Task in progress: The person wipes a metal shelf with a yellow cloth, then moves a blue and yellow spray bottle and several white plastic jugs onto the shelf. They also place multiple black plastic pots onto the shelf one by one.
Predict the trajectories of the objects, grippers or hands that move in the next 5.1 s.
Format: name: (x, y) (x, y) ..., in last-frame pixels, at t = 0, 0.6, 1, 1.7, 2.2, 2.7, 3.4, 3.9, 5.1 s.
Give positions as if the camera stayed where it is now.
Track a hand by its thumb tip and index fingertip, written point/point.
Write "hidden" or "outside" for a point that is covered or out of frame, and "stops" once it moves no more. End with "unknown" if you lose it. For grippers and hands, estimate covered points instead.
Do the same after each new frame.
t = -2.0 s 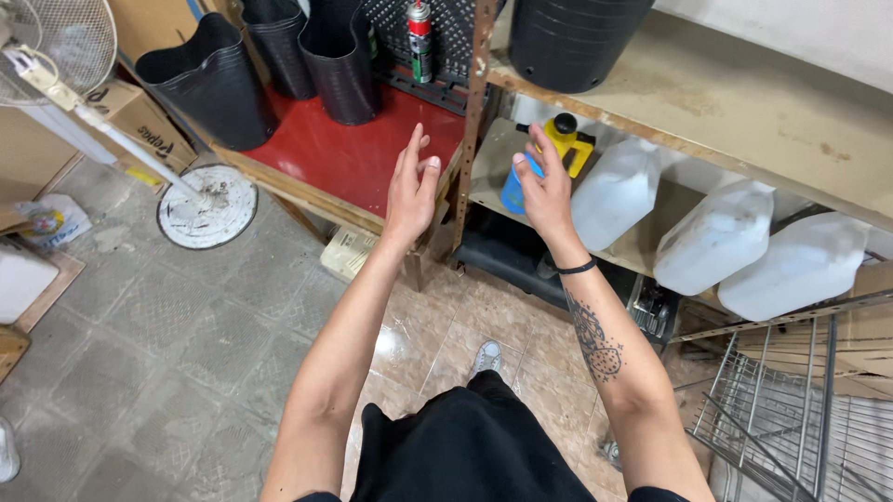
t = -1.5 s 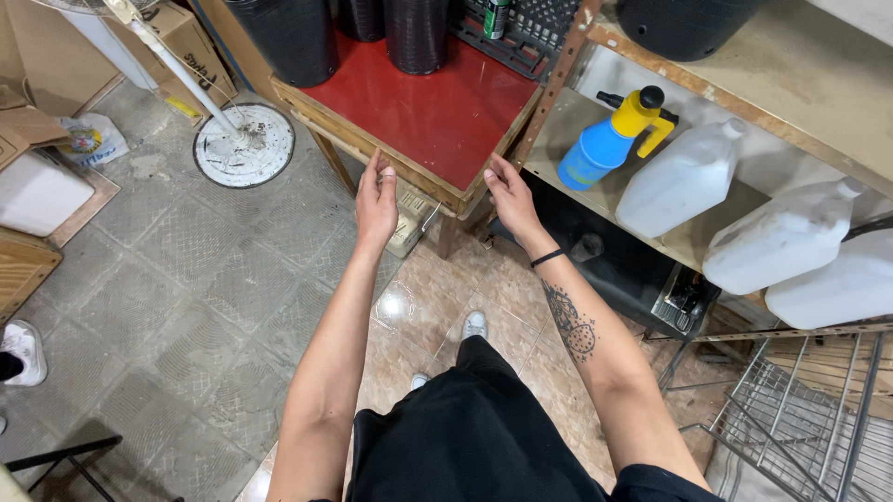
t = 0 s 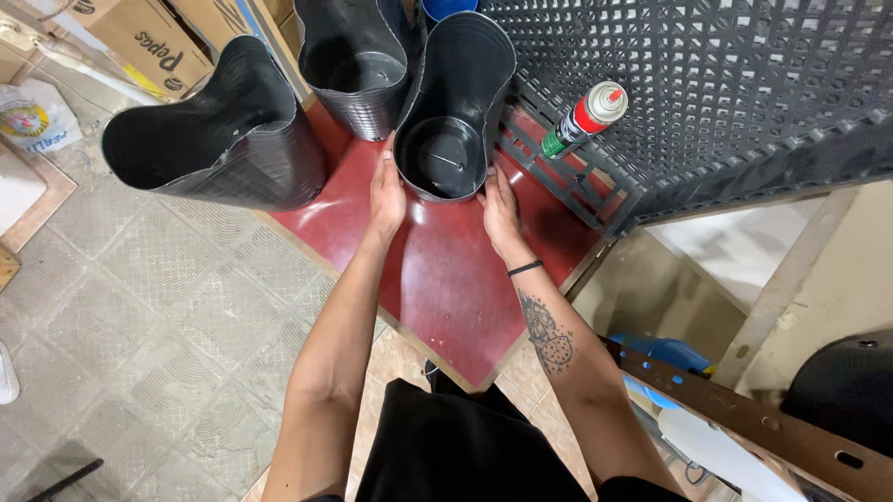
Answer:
narrow black plastic pot: (453, 114) (458, 170) (446, 387) outside outside outside outside outside outside
left hand: (383, 150)/(392, 131) (376, 204)/(389, 171) (382, 385)/(356, 336) outside outside outside outside outside (231, 390)/(223, 359)
right hand: (490, 167)/(493, 157) (507, 224)/(511, 191) (492, 425)/(525, 359) outside outside outside outside outside (375, 352)/(376, 313)

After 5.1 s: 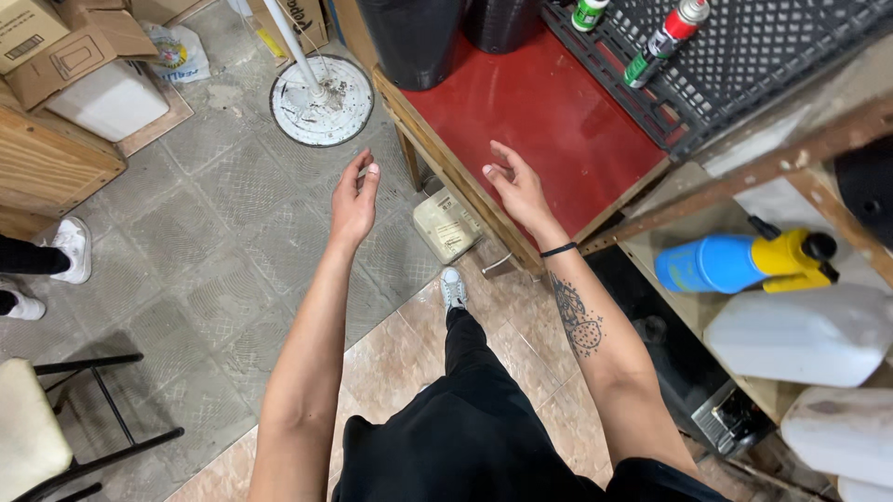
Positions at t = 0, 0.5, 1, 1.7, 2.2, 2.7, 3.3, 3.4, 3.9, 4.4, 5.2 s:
wide black plastic pot: (414, 39) (414, 39) (411, 38) (427, 43) (533, 144) (822, 297) outside outside outside outside outside
left hand: (374, 165)/(368, 149) (370, 71)/(364, 66) (368, 66)/(362, 57) (379, 105)/(360, 74) (452, 193)/(429, 142) (731, 352)/(731, 255) outside outside outside outside (739, 381)/(752, 326)
right hand: (486, 168)/(492, 138) (473, 64)/(469, 58) (467, 57)/(468, 62) (488, 78)/(494, 56) (597, 224)/(640, 172) (889, 446)/outside outside outside outside outside (840, 457)/outside

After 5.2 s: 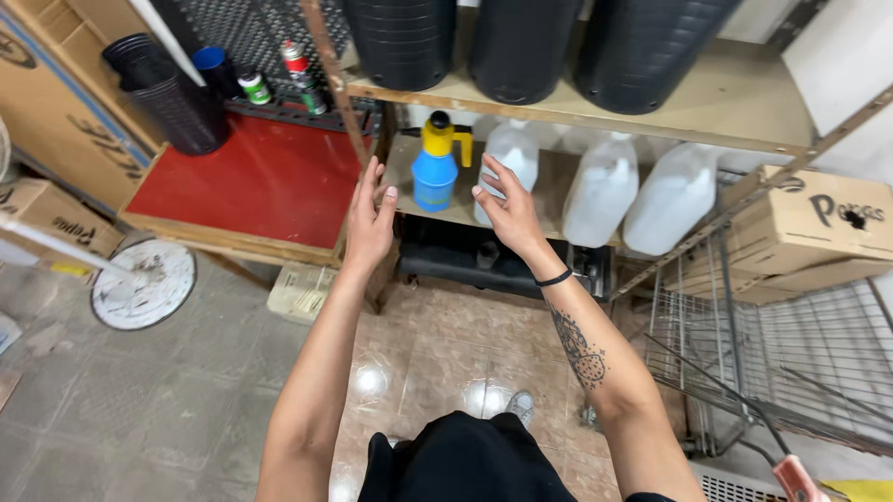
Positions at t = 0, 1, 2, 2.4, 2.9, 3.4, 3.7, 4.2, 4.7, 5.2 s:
ribbed black plastic pot: (170, 98) (170, 98) (168, 102) (170, 106) (159, 108) (181, 142) (249, 152) (480, 136) (731, 127) (753, 107)
left hand: (390, 192)/(373, 159) (162, 216)/(146, 205) (145, 140)/(141, 139) (150, 141)/(147, 135) (138, 156)/(124, 138) (147, 196)/(105, 170) (211, 221)/(165, 186) (429, 203)/(392, 138) (710, 156)/(689, 89) (770, 129)/(745, 75)
right hand: (475, 191)/(484, 154) (254, 179)/(252, 157) (222, 114)/(229, 113) (223, 117)/(226, 114) (212, 120)/(215, 111) (225, 177)/(235, 136) (289, 204)/(307, 153) (512, 216)/(548, 164) (788, 187)/(828, 148) (833, 141)/(849, 115)

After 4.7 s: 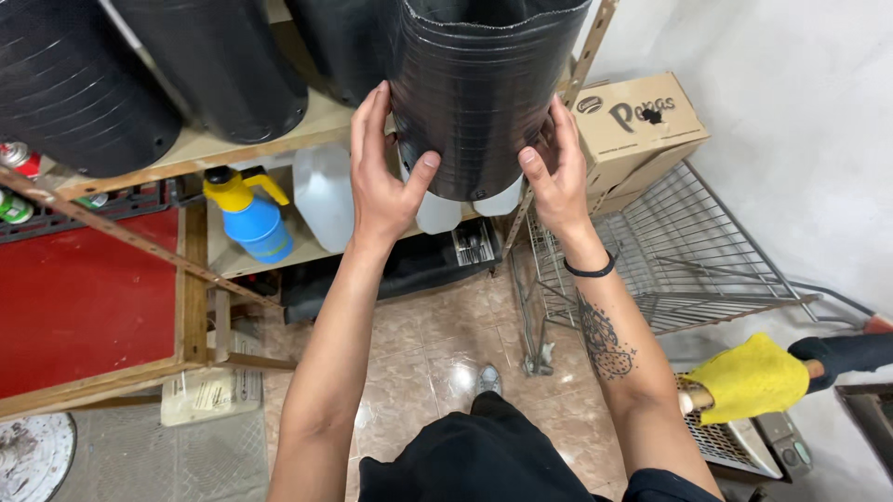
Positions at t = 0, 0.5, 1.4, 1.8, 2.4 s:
ribbed black plastic pot: (474, 95) (508, 56) (482, 51) (482, 51) hidden
left hand: (430, 155)/(383, 89) (504, 88)/(458, 41) (465, 119)/(421, 81) (350, 283)/(322, 253) outside/(266, 473)
right hand: (525, 151)/(551, 94) (567, 76)/(578, 43) (542, 82)/(551, 52) (495, 230)/(489, 204) (484, 439)/(478, 402)

